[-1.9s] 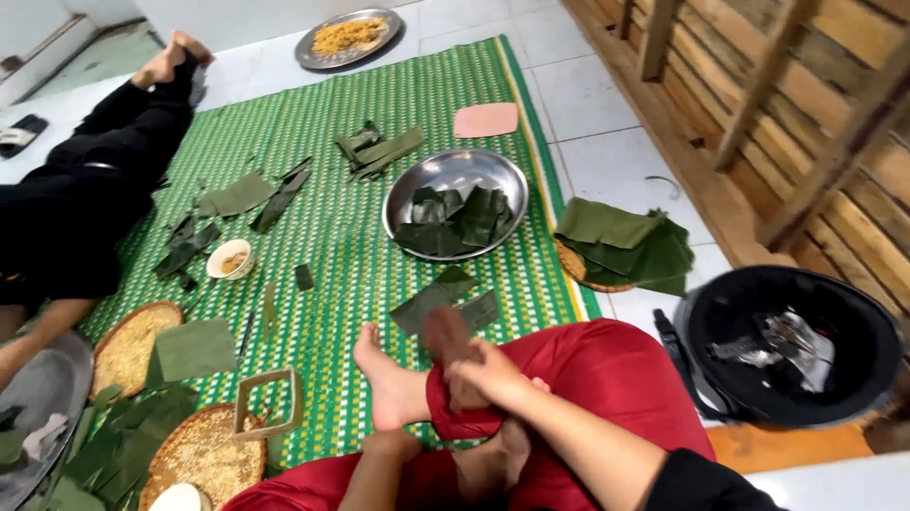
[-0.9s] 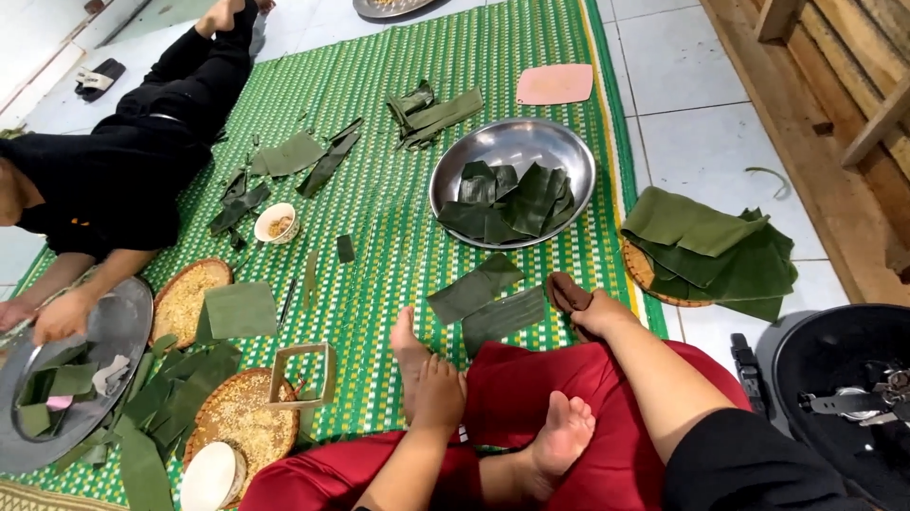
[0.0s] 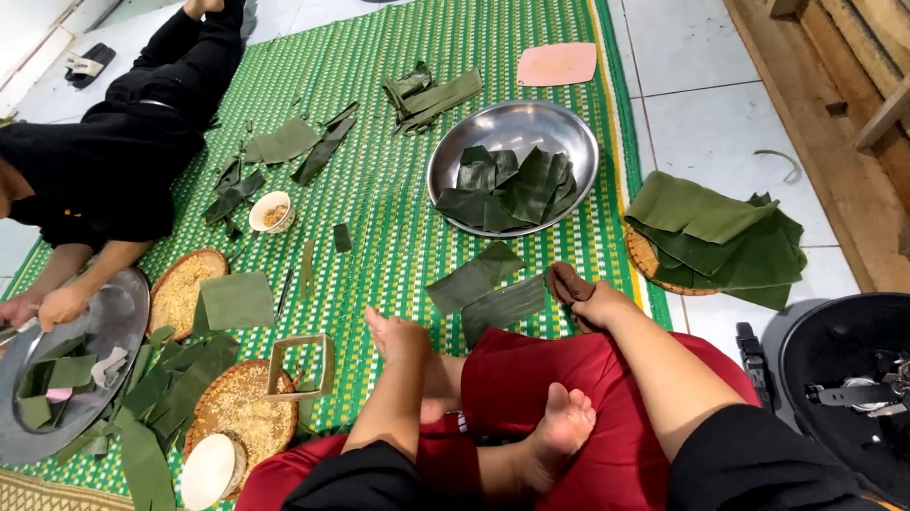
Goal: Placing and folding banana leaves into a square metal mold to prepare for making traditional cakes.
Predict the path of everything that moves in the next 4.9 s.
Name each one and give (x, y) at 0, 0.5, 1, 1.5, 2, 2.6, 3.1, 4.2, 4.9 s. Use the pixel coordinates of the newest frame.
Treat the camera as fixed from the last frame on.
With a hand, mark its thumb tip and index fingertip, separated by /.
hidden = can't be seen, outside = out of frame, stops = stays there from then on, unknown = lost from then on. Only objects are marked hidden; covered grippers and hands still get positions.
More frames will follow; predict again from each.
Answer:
brown cloth: (566, 285) (565, 283) (588, 296) (588, 296) (588, 296) (588, 296) (588, 296) (468, 300) (519, 280)
small banana leaf piece: hidden hidden hidden hidden (611, 213) (457, 231) (422, 263) stops
left hand: (399, 323)/(372, 309) (413, 331)/(388, 311) (459, 367)/(452, 341) (456, 400)/(462, 337) (455, 400)/(461, 337) (463, 386)/(461, 327) (463, 352)/(468, 323) (468, 370)/(478, 329) (462, 375)/(478, 331)
right hand: (573, 304)/(594, 293) (567, 302)/(593, 273) (628, 256)/(644, 256) (631, 258)/(656, 252) (642, 215)/(641, 220) (486, 299)/(476, 268) (488, 325)/(492, 328) (474, 320)/(465, 306) (510, 301)/(524, 270)

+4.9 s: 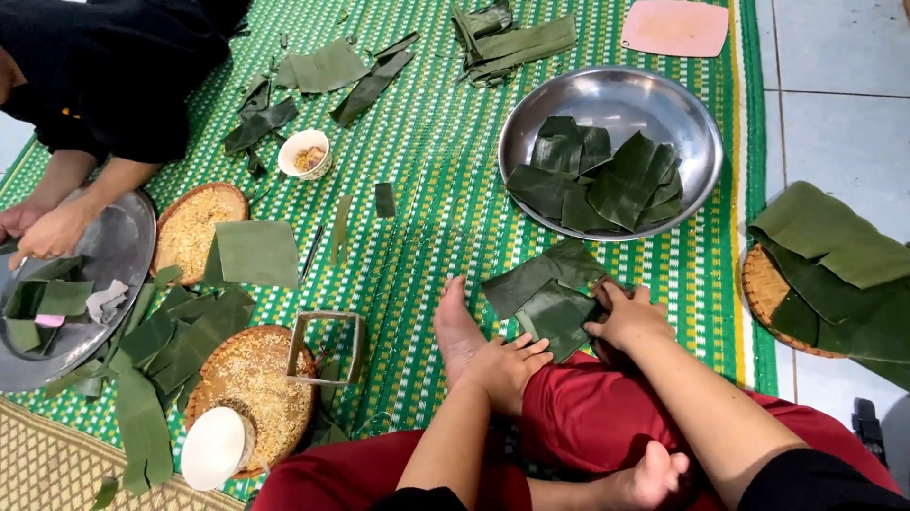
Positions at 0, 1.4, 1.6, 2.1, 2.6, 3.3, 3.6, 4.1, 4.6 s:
brown cloth: (606, 301) (570, 273) (530, 314) (564, 316) (593, 300) (540, 319) (575, 306) (615, 282) (576, 305)
left hand: (530, 408)/(550, 354) (530, 406)/(548, 355) (529, 405)/(548, 354) (534, 404)/(547, 354) (536, 399)/(549, 353) (535, 395)/(546, 354) (534, 399)/(549, 354) (535, 366)/(545, 338) (534, 368)/(545, 338)
right hand: (590, 322)/(609, 287) (579, 310)/(564, 264) (566, 341)/(529, 313) (589, 344)/(556, 306) (601, 331)/(595, 285) (565, 349)/(532, 309) (592, 339)/(575, 294) (611, 310)/(624, 267) (591, 334)/(575, 293)

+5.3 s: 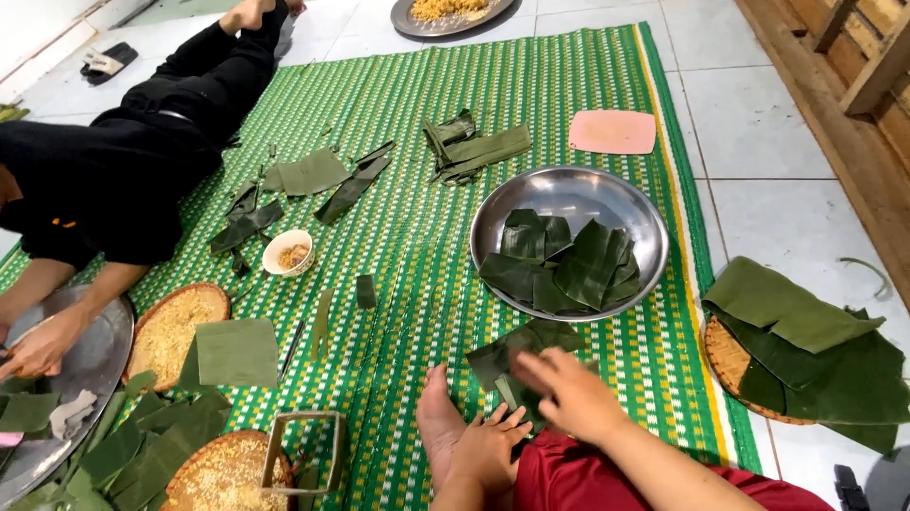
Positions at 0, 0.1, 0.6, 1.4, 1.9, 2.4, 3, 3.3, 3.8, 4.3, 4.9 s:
brown cloth: (528, 370) (514, 395) (574, 373) (555, 379) (575, 369) (550, 342) (552, 383) (570, 362) (516, 403) (553, 378) (558, 338)
right hand: (548, 402)/(524, 356) (543, 423)/(511, 382) (582, 401)/(580, 359) (570, 410)/(558, 368) (574, 426)/(587, 356) (573, 389)/(559, 336) (579, 423)/(552, 369) (578, 398)/(576, 347) (549, 430)/(509, 388) (571, 410)/(556, 364) (567, 377)/(564, 321)

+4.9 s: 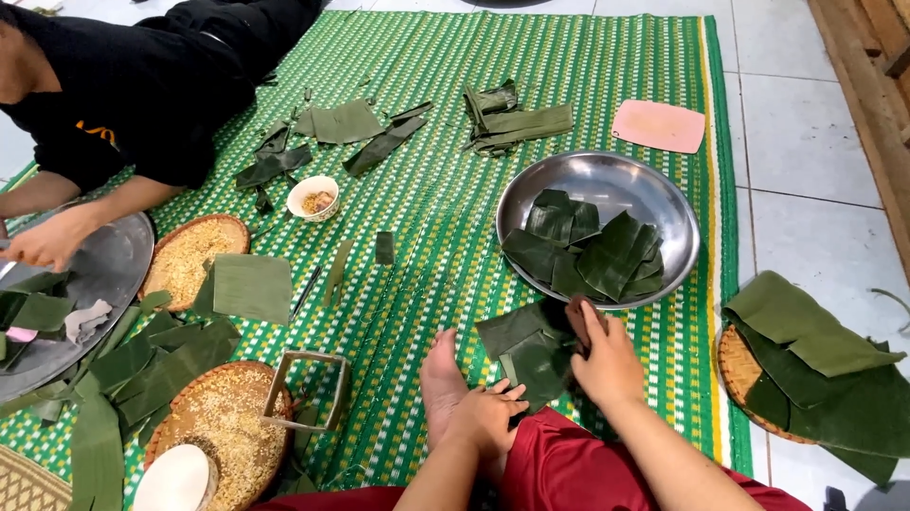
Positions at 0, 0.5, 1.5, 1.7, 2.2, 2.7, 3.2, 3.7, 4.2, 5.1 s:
brown cloth: (579, 321) (536, 378) (553, 364) (546, 377) (550, 369) (552, 367) (549, 368) (549, 379) (547, 377) (548, 369)
right hand: (581, 360)/(587, 305) (562, 404)/(531, 362) (575, 398)/(555, 356) (575, 396)/(541, 371) (573, 394)/(548, 362) (577, 394)/(552, 360) (575, 401)/(552, 361) (575, 395)/(543, 374) (573, 405)/(544, 367) (570, 397)/(549, 363)

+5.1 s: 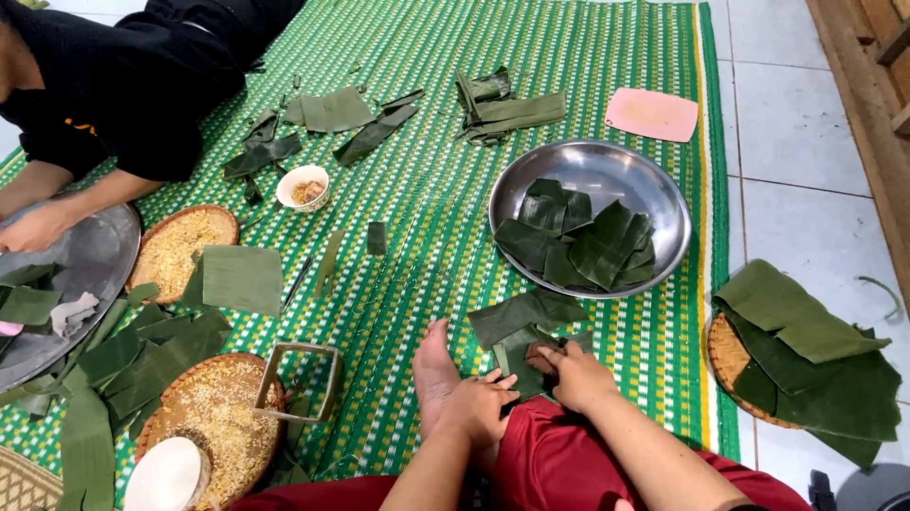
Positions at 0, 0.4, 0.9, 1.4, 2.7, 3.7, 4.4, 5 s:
right hand: (563, 385)/(542, 352) (564, 383)/(545, 359) (563, 382)/(543, 353) (561, 386)/(540, 355) (559, 385)/(537, 356) (566, 382)/(545, 347) (556, 395)/(528, 366) (560, 387)/(539, 350)

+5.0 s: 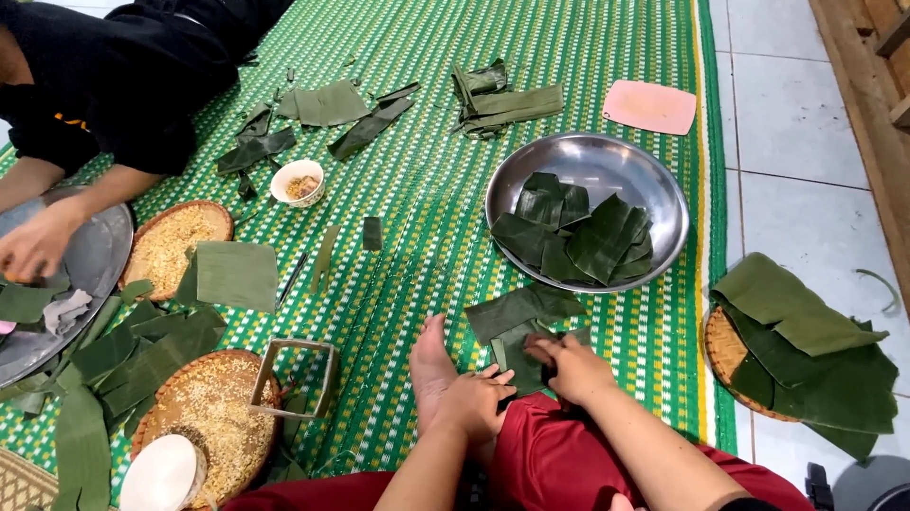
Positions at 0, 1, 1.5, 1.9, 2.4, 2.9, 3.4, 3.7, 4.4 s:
brown cloth: (540, 349) (529, 371) (555, 342) (529, 328) (538, 349) (564, 324) (514, 361) (543, 345) (556, 308)
right hand: (558, 381)/(537, 345) (555, 398)/(520, 366) (568, 371)/(561, 333) (545, 364)/(530, 320) (557, 379)/(536, 344) (569, 358)/(570, 314) (538, 387)/(506, 354) (560, 374)/(540, 339) (557, 337)/(556, 299)

